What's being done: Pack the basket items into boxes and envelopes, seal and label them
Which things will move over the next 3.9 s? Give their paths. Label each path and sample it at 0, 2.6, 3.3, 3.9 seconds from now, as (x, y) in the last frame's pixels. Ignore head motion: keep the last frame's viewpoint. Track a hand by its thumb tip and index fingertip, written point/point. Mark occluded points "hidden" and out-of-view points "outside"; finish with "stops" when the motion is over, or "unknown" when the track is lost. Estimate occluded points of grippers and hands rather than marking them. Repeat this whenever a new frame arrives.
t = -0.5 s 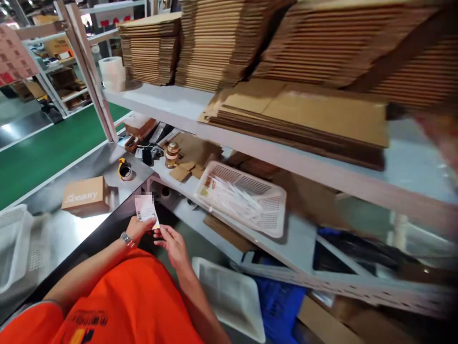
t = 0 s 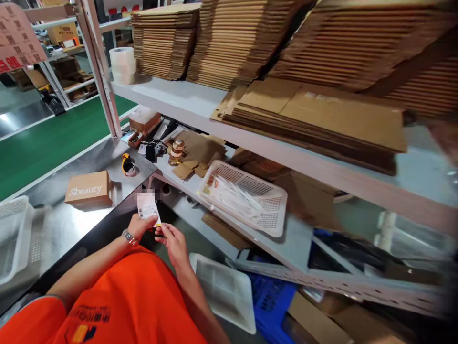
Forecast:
white shipping label: (148, 207) (162, 233) (93, 192) (98, 196)
left hand: (158, 216)/(155, 220) (152, 221)/(154, 226) (86, 201)/(92, 205) (82, 202)/(84, 204)
right hand: (161, 223)/(158, 225) (164, 234)/(162, 235) (119, 193)/(114, 208) (101, 193)/(107, 198)

